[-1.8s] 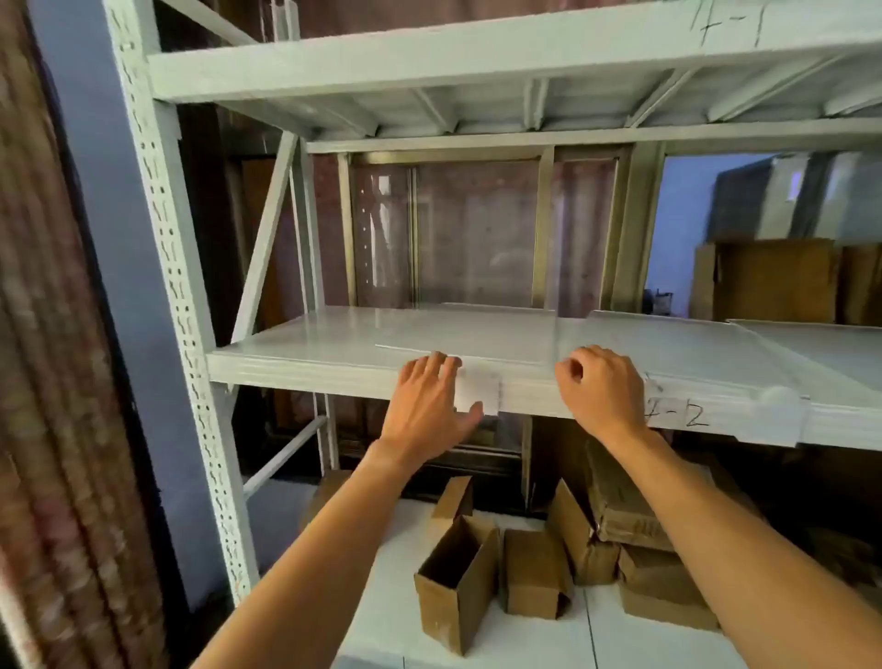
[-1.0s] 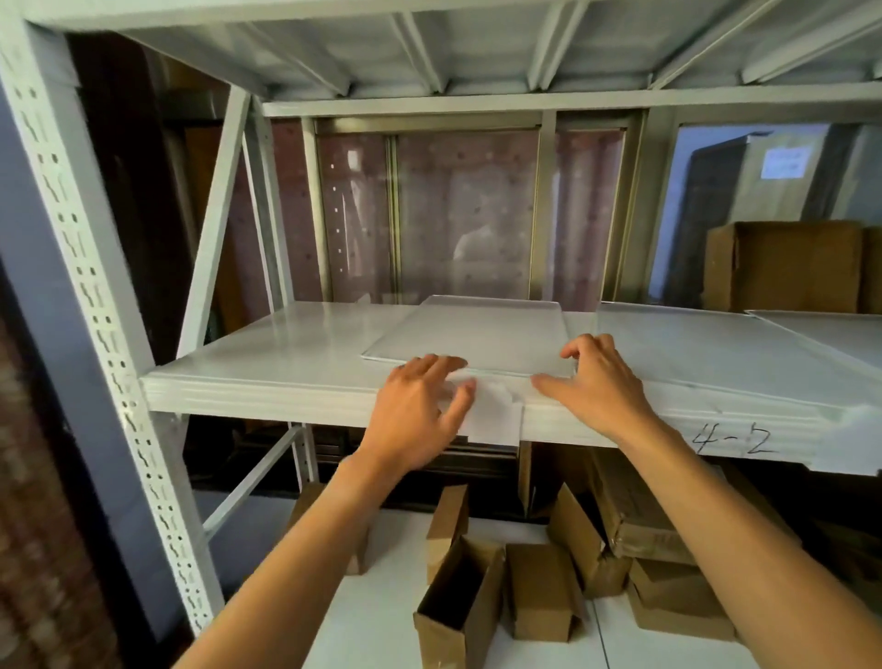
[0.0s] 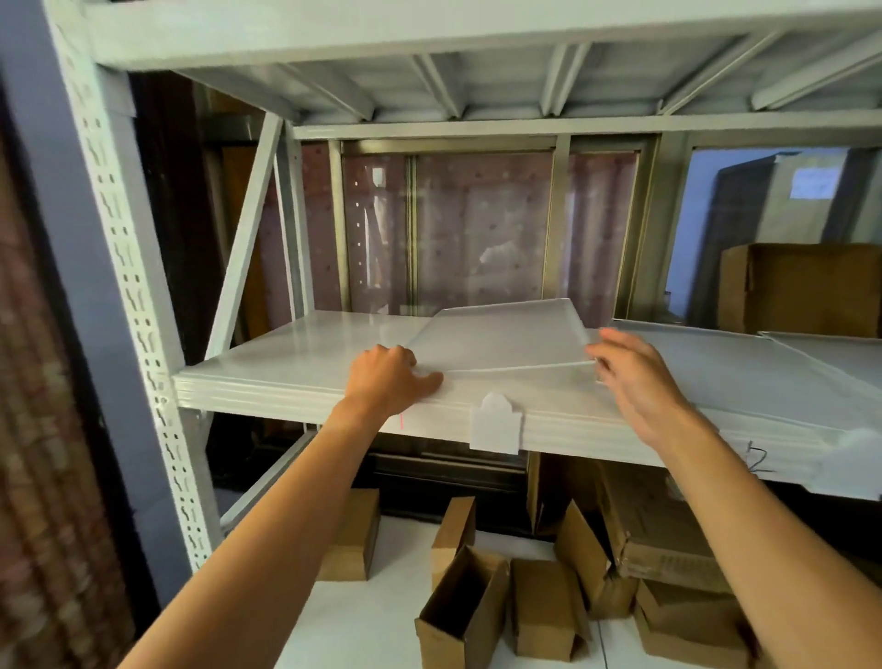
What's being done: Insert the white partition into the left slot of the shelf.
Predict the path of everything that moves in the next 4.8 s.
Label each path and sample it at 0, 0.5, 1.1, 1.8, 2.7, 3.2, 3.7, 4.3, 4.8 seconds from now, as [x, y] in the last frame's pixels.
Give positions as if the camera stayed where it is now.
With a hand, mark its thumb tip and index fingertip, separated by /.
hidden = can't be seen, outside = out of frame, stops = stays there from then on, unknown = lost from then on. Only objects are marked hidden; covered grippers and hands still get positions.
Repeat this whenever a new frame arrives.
white partition panel: [499, 337] [530, 275] [522, 244] [514, 250] [511, 249] [493, 244] [500, 252] [494, 250] [505, 255]
left hand: [441, 372]/[409, 366] [479, 356]/[460, 365] [513, 330]/[503, 317] [515, 324]/[510, 311] [515, 329]/[502, 297] [504, 342]/[495, 339] [510, 332]/[493, 326] [500, 334]/[516, 281] [499, 357]/[509, 293]
right hand: [582, 347]/[592, 328] [508, 294]/[517, 285] [504, 280]/[518, 256] [508, 273]/[519, 245] [503, 274]/[514, 249] [479, 274]/[499, 237] [498, 246]/[503, 266] [494, 247]/[494, 227] [505, 269]/[502, 243]

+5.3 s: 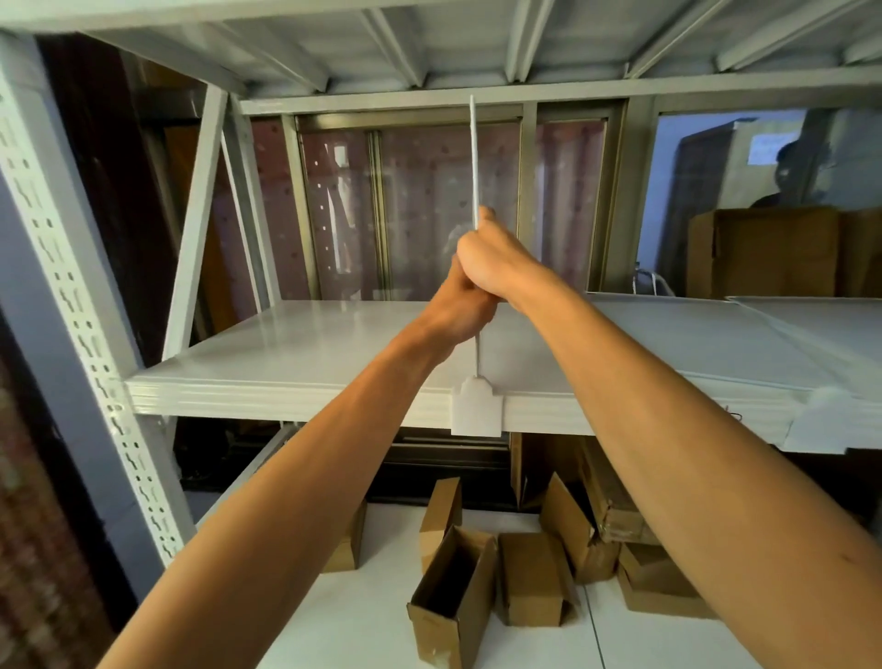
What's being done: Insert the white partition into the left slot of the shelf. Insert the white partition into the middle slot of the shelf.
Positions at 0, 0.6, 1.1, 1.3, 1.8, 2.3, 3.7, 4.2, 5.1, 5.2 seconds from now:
white partition panel: [696, 338] [696, 338] [696, 338] [696, 338] [696, 338] [696, 338] [726, 336] [720, 336] [757, 340] [754, 338]
left hand: [484, 306]/[499, 286] [492, 305]/[497, 309] [499, 308]/[501, 289] [496, 306]/[502, 296] [484, 340]/[467, 317] [623, 354]/[617, 325] [655, 358]/[601, 354] [706, 373]/[605, 353] [681, 374]/[620, 331] [655, 369]/[620, 332]
right hand: [477, 253]/[477, 219] [475, 260]/[479, 220] [475, 261]/[484, 218] [477, 257]/[489, 222] [460, 254]/[484, 247] [595, 265]/[585, 282] [760, 327]/[763, 329] [842, 312]/[839, 319] [861, 313]/[846, 336] [859, 313]/[842, 337]

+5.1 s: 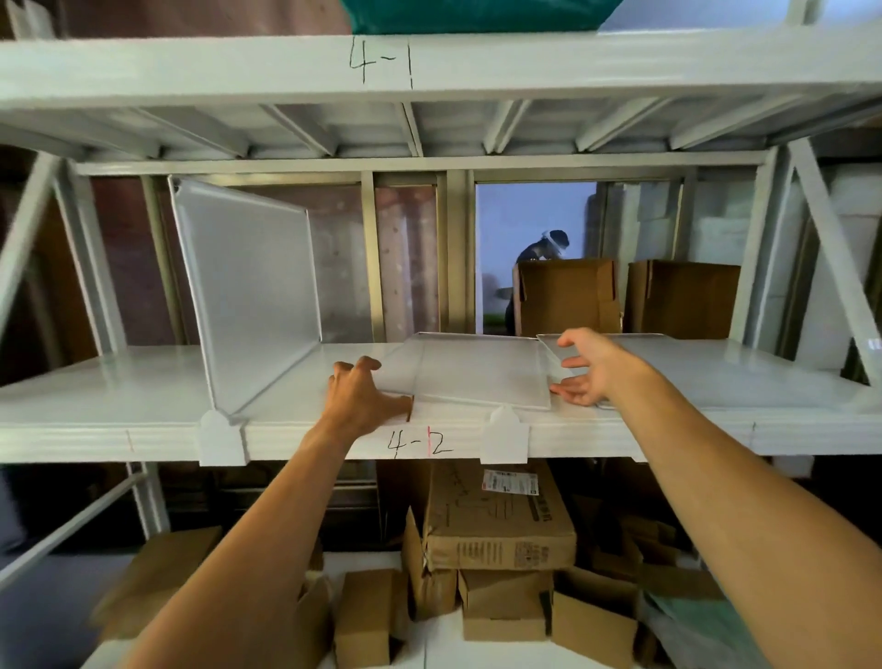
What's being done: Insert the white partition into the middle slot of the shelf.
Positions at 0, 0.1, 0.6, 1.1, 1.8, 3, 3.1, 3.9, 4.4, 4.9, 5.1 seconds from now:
white partition panel: [471, 370] [474, 368] [484, 342] [518, 263] [517, 277] [521, 290] [523, 290] [521, 299] [522, 288] [516, 276] [521, 277]
left hand: [412, 402]/[376, 366] [395, 398]/[374, 367] [418, 367]/[381, 374] [476, 351]/[475, 339] [510, 345]/[492, 323] [521, 327]/[495, 321] [523, 325]/[496, 322] [523, 322]/[492, 318] [523, 330]/[497, 324] [501, 342]/[493, 311] [502, 343]/[496, 307]
right hand: [550, 346]/[555, 364] [551, 346]/[553, 366] [544, 303]/[537, 317] [477, 279]/[490, 280] [496, 282]/[500, 267] [499, 280]/[492, 280] [501, 281]/[493, 277] [500, 284]/[488, 284] [500, 282]/[503, 268] stops

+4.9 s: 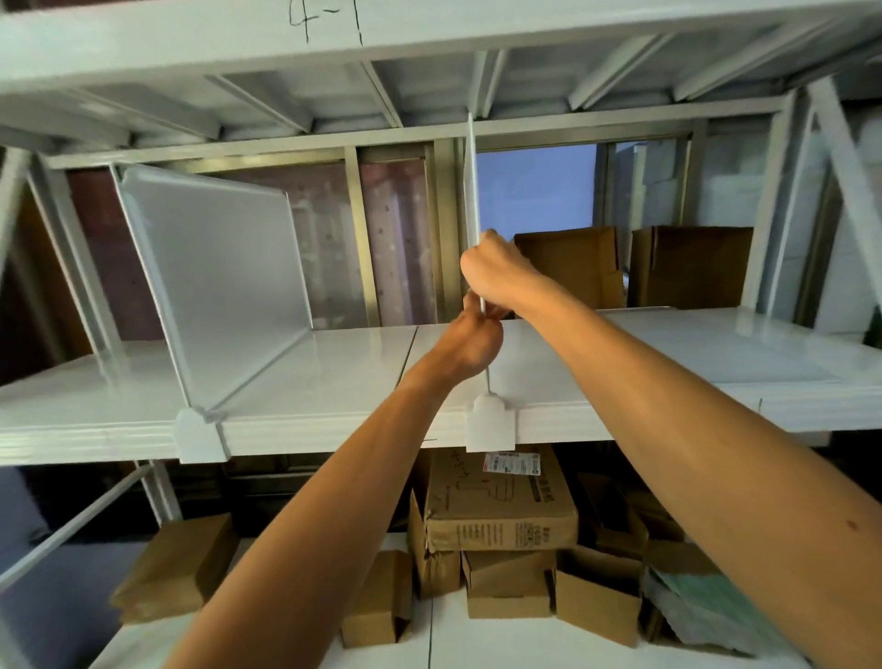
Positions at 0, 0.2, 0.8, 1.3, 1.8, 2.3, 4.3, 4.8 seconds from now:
left hand: [484, 325]/[478, 292] [485, 327]/[480, 288] [491, 335]/[490, 298] [490, 327]/[488, 309] [486, 321]/[482, 305] [484, 351]/[476, 356] unknown
right hand: [478, 261]/[482, 247] [480, 263]/[485, 250] [484, 261]/[488, 250] [483, 265]/[487, 252] [474, 265]/[478, 246] [479, 287]/[481, 259] [467, 317]/[468, 332] [461, 327]/[468, 345]

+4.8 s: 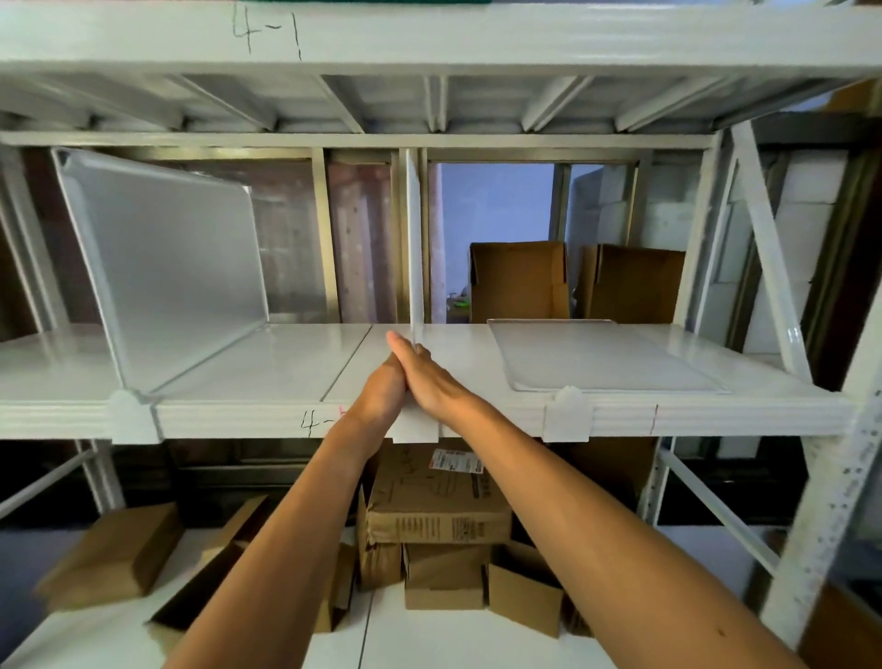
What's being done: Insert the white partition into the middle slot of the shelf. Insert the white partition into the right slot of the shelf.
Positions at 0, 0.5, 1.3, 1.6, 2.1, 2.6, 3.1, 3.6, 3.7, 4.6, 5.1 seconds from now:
white partition panel: [586, 355] [586, 355] [611, 353] [619, 354] [610, 305] [584, 269] [567, 258] [567, 254] stops
left hand: [435, 373]/[415, 368] [514, 360]/[521, 345] [605, 389]/[545, 380] [613, 391]/[557, 372] [581, 350]/[547, 351] [572, 333]/[556, 331] [600, 310]/[561, 304] [605, 301]/[563, 289] [602, 299]/[562, 289] [595, 301]/[568, 296] [570, 308]/[558, 291]
right hand: [383, 325]/[401, 343] [503, 307]/[489, 332] [671, 348]/[682, 344] [710, 332]/[700, 342] [661, 275]/[647, 281] [583, 269]/[580, 269] [586, 218]/[583, 226] [582, 216]/[575, 223] [578, 219]/[572, 223] [575, 225]/[569, 220] [574, 225]/[566, 227]

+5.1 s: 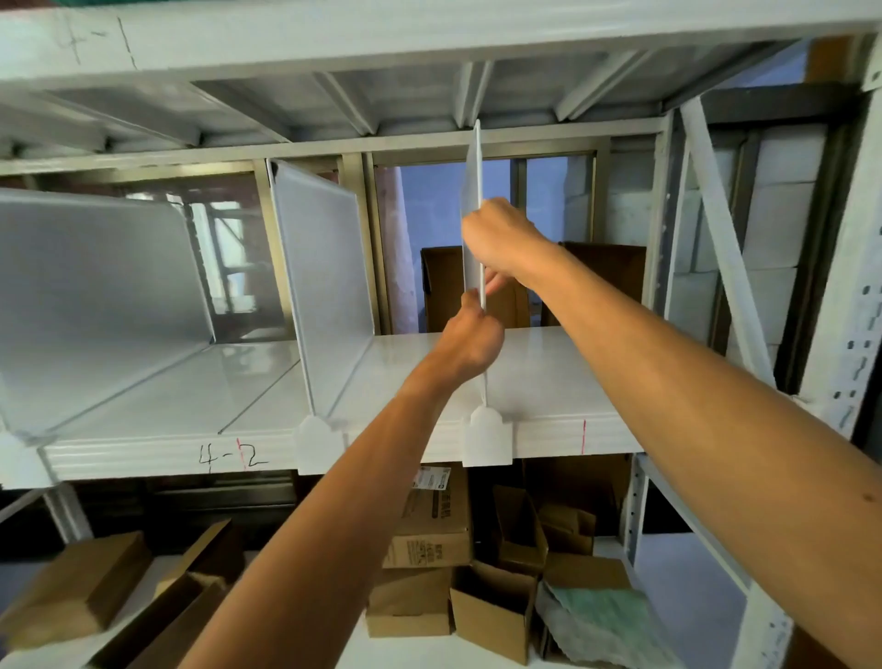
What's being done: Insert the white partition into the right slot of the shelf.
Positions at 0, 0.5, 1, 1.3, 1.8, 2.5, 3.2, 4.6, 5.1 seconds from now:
left hand: [484, 319]/[479, 300] [481, 323]/[469, 301] [490, 335]/[484, 309] [491, 337]/[477, 311] [482, 344]/[487, 326] [503, 317]/[497, 331] [493, 322]/[484, 323] [486, 344]/[487, 334] [487, 351]/[483, 331]
right hand: [476, 229]/[475, 230] [461, 229]/[463, 230] [474, 228]/[477, 216] [479, 234]/[481, 220] [463, 273]/[463, 275] [477, 259]/[474, 269] [474, 261]/[469, 271] [481, 277]/[476, 285] [476, 281]/[470, 285]

